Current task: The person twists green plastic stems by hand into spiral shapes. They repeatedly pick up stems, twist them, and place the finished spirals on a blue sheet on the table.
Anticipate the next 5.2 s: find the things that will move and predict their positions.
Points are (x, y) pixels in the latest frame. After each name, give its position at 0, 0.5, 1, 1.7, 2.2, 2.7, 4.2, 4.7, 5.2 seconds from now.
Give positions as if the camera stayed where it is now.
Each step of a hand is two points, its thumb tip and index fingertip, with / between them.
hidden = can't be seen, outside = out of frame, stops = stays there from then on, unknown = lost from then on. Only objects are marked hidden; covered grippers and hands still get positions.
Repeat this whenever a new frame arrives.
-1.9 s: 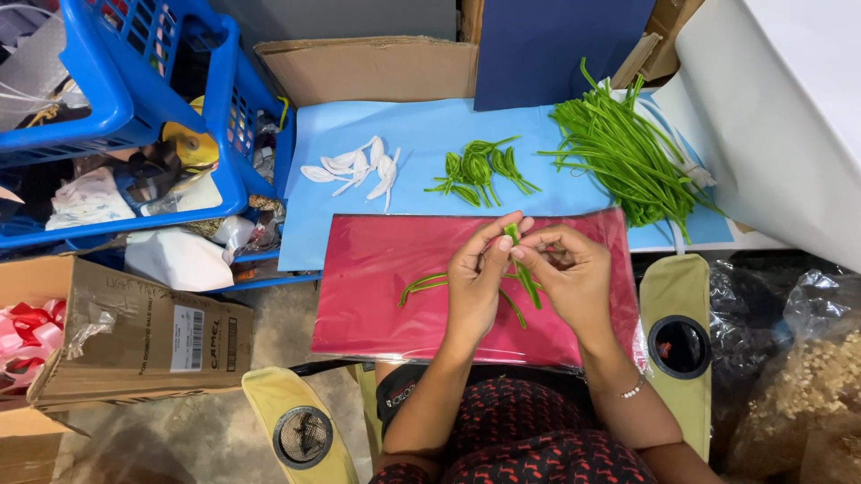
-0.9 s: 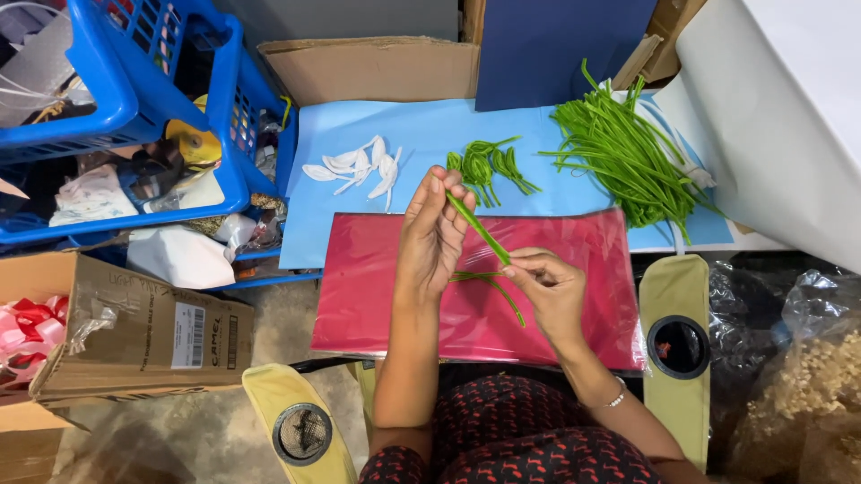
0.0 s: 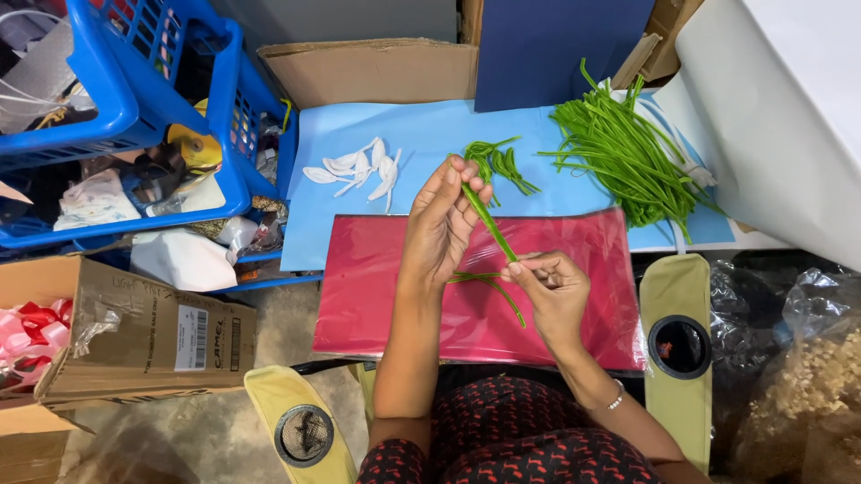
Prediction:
green fuzzy stem: (488, 222) (510, 246) (503, 240) (495, 214) (499, 212) (495, 213) (475, 224) (502, 230) (510, 239)
left hand: (456, 172)/(466, 163) (484, 179)/(498, 167) (475, 176)/(487, 161) (487, 197)/(496, 183) (489, 216)/(503, 185) (498, 218)/(504, 191) (458, 190)/(469, 189) (489, 197)/(502, 201) (517, 210)/(534, 211)
right hand: (514, 266)/(523, 265) (515, 244)/(504, 244) (498, 246)/(490, 242) (496, 231)/(500, 248) (498, 230)/(497, 250) (494, 232)/(497, 251) (493, 255)/(482, 233) (500, 253)/(515, 225) (505, 262)/(494, 245)

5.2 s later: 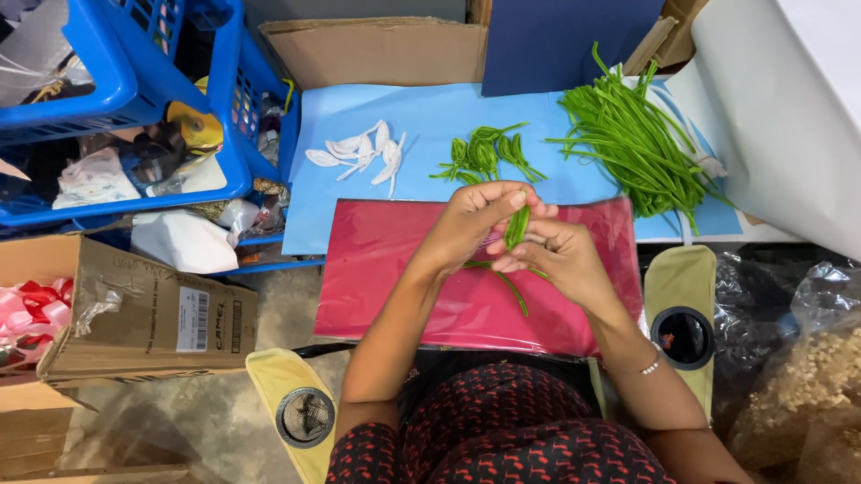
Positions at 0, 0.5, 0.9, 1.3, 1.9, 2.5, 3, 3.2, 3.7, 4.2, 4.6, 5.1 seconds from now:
green fuzzy stem: (517, 226) (518, 228) (515, 222) (511, 211) (504, 232) (443, 237) (467, 234) (479, 200) (438, 176) (473, 181) (478, 183) (482, 185)
green fuzzy stem: (484, 262) (484, 262) (484, 262) (484, 262) (484, 262) (493, 261) (517, 251) (502, 256) (485, 244) (507, 233) (516, 231) (522, 233)
left hand: (525, 196)/(542, 197) (527, 195)/(542, 196) (518, 193)/(532, 196) (497, 196)/(507, 199) (512, 253)/(529, 256) (460, 256)/(470, 240) (491, 245)/(495, 232) (497, 219)/(507, 214) (454, 191)/(470, 180) (490, 200)/(511, 185) (497, 204)/(518, 183) (522, 211)/(529, 191)
right hand: (510, 249)/(500, 231) (512, 249)/(498, 241) (503, 244)/(494, 232) (519, 218)/(510, 218) (507, 228)/(521, 231) (508, 273)/(509, 266) (524, 260)/(523, 246) (511, 280)/(503, 276) (521, 283)/(519, 289) (515, 259)/(518, 262) stops

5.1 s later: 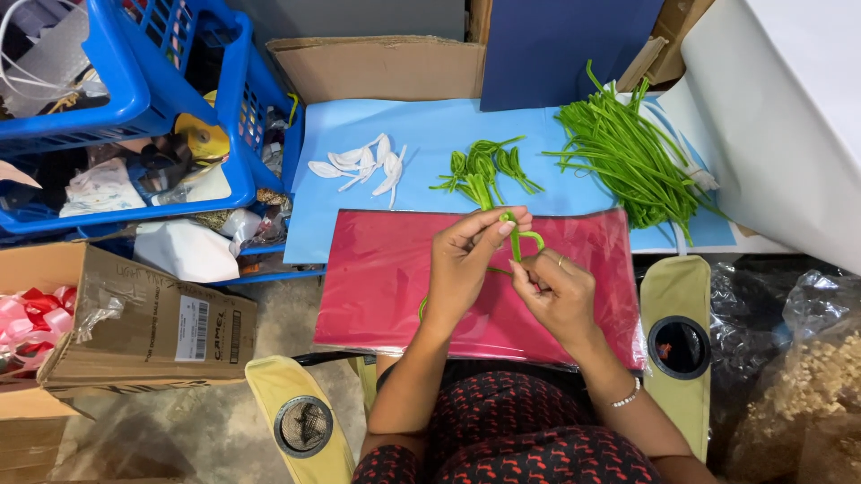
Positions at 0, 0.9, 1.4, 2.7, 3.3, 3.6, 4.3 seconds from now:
green fuzzy stem: (482, 196) (459, 176) (467, 178) (503, 199) (462, 156) (459, 153) (472, 158)
green fuzzy stem: (519, 239) (502, 231) (505, 236) (525, 223) (489, 232) (504, 229) (494, 237)
left hand: (520, 221)/(527, 202) (456, 191)/(470, 192) (483, 201)/(496, 200) (538, 227)/(544, 220) (482, 176)/(495, 173) (481, 171)/(492, 166) (472, 171)/(491, 168)
right hand: (515, 263)/(519, 271) (539, 259)/(546, 252) (531, 263)/(544, 231) (534, 231)/(535, 231) (499, 281)/(492, 272) (521, 272)/(571, 273) (520, 272)/(538, 242)

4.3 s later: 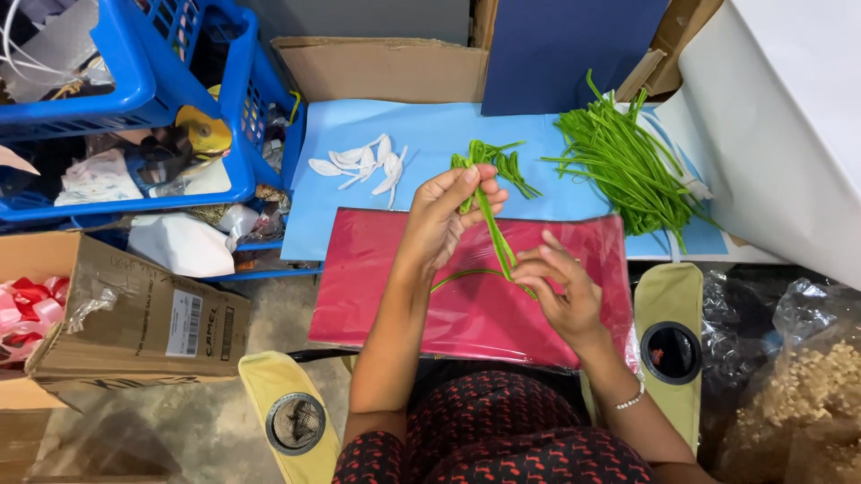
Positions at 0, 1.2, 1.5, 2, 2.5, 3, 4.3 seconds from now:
green fuzzy stem: (475, 159) (472, 155) (500, 172) (488, 177) (483, 176) stops
green fuzzy stem: (495, 235) (493, 224) (516, 236) (512, 241) (503, 246) (509, 244) (502, 270)
left hand: (475, 171)/(493, 169) (474, 174)/(490, 172) (524, 197)/(532, 200) (517, 199)/(525, 195) (488, 197)/(504, 196) (509, 204)/(518, 197) (483, 203)/(497, 200)
right hand: (519, 272)/(537, 243) (513, 270)/(553, 242) (521, 260)/(524, 228) (515, 271)/(505, 280) (524, 284)/(508, 303) (513, 276)/(502, 254) (540, 257)/(533, 257)

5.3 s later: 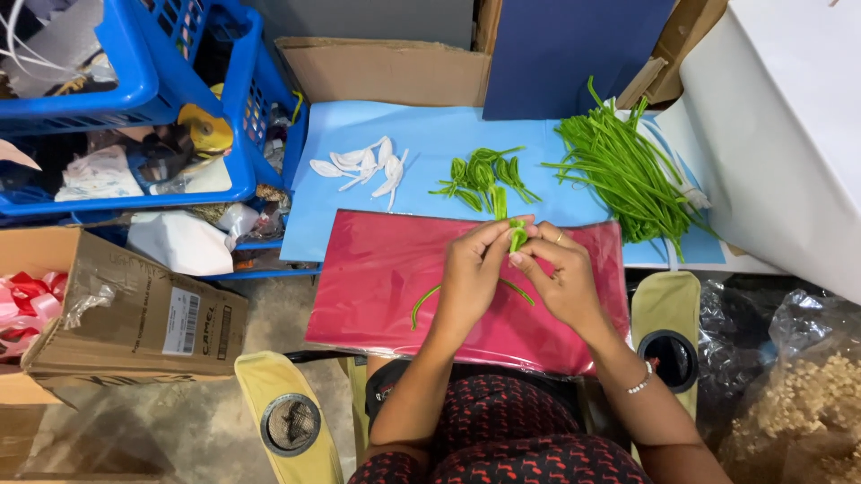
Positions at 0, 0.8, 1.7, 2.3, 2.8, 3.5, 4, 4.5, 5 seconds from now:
green fuzzy stem: (499, 204) (494, 199) (527, 219) (545, 234) (525, 204) (503, 199) (504, 208) (508, 210) (513, 222)
green fuzzy stem: (517, 237) (513, 243) (525, 264) (527, 287) (526, 251) (531, 237) (545, 229) (540, 234) (527, 222)
left hand: (519, 230)/(533, 220) (507, 224)/(526, 225) (530, 244)/(543, 257) (539, 264)/(547, 276) (535, 231)/(549, 236) (521, 216)/(538, 213) (527, 229)/(538, 213) (524, 242)/(538, 237) (521, 259)/(540, 252)
right hand: (509, 253)/(517, 265) (508, 259)/(518, 251) (517, 284)/(516, 282) (531, 296)/(526, 292) (524, 268)/(528, 249) (535, 255)/(535, 234) (553, 229)/(544, 227) (547, 233)/(545, 225) (524, 235)/(521, 229)

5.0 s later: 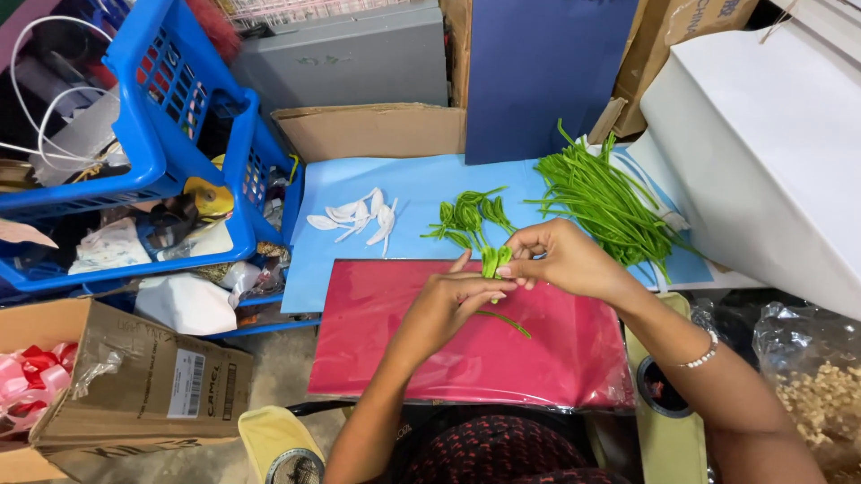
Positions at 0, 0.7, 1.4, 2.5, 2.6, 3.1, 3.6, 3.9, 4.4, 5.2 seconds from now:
green fuzzy stem: (488, 262) (467, 251) (469, 256) (502, 295) (500, 297) (495, 297) (376, 308) (403, 315) (434, 280) (362, 246)
green fuzzy stem: (503, 261) (480, 260) (482, 260) (510, 295) (507, 297) (502, 297) (379, 309) (406, 314) (439, 278) (369, 245)
green fuzzy stem: (490, 313) (490, 313) (490, 313) (490, 313) (490, 313) (490, 313) (460, 311) (446, 314) (526, 330) (483, 290)
left hand: (500, 296)/(516, 288) (492, 278)/(502, 263) (503, 280)/(509, 259) (510, 326)/(526, 320) (509, 327)/(524, 322) (501, 326)/(518, 325) (393, 319)/(396, 317) (424, 330)/(417, 325) (436, 301)/(440, 291) (379, 261)/(391, 265)
right hand: (505, 273)/(501, 266) (520, 245)/(513, 226) (505, 287)/(505, 280) (512, 300)/(504, 268) (506, 302)/(492, 276) (501, 299)/(490, 280) (425, 344)/(420, 335) (435, 320)/(439, 322) (484, 301)/(480, 301) (525, 315)/(509, 306)

